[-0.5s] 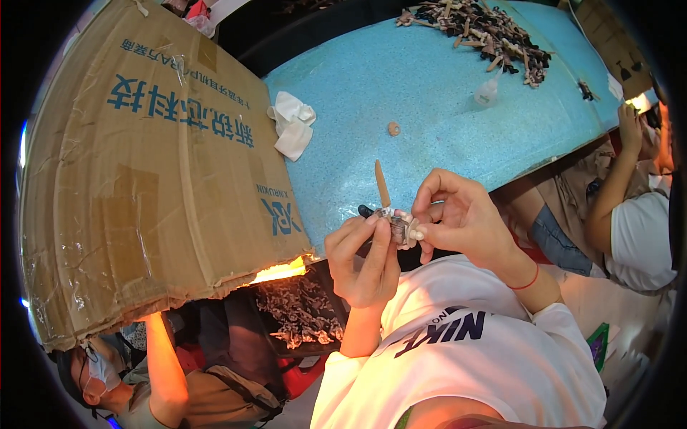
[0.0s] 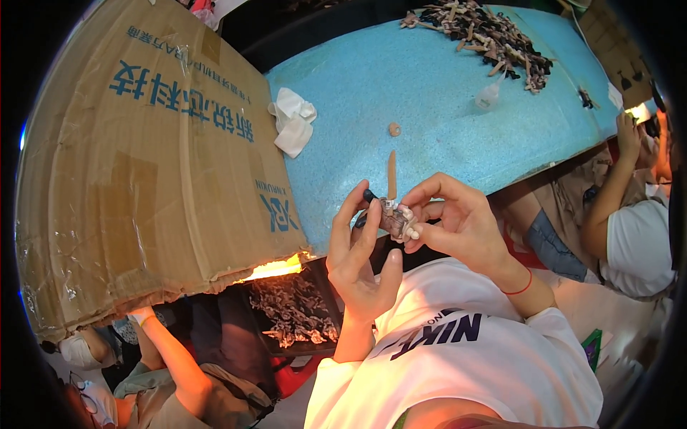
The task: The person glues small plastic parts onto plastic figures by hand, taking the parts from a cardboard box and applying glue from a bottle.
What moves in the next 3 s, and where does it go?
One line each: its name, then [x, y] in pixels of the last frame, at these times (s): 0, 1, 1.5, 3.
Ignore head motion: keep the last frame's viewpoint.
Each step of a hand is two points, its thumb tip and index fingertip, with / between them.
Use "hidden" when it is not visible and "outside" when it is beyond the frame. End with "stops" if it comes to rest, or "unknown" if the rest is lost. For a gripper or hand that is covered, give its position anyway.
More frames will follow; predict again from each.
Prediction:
small plastic figure with tan blade: [395, 220] [411, 226] [405, 225] [417, 226]
left hand: [391, 242]/[381, 202] [420, 250]/[400, 208] [410, 242]/[390, 209] [411, 251]/[412, 207]
right hand: [413, 232]/[404, 206] [434, 231]/[422, 203] [429, 233]/[429, 220] [434, 238]/[426, 168]

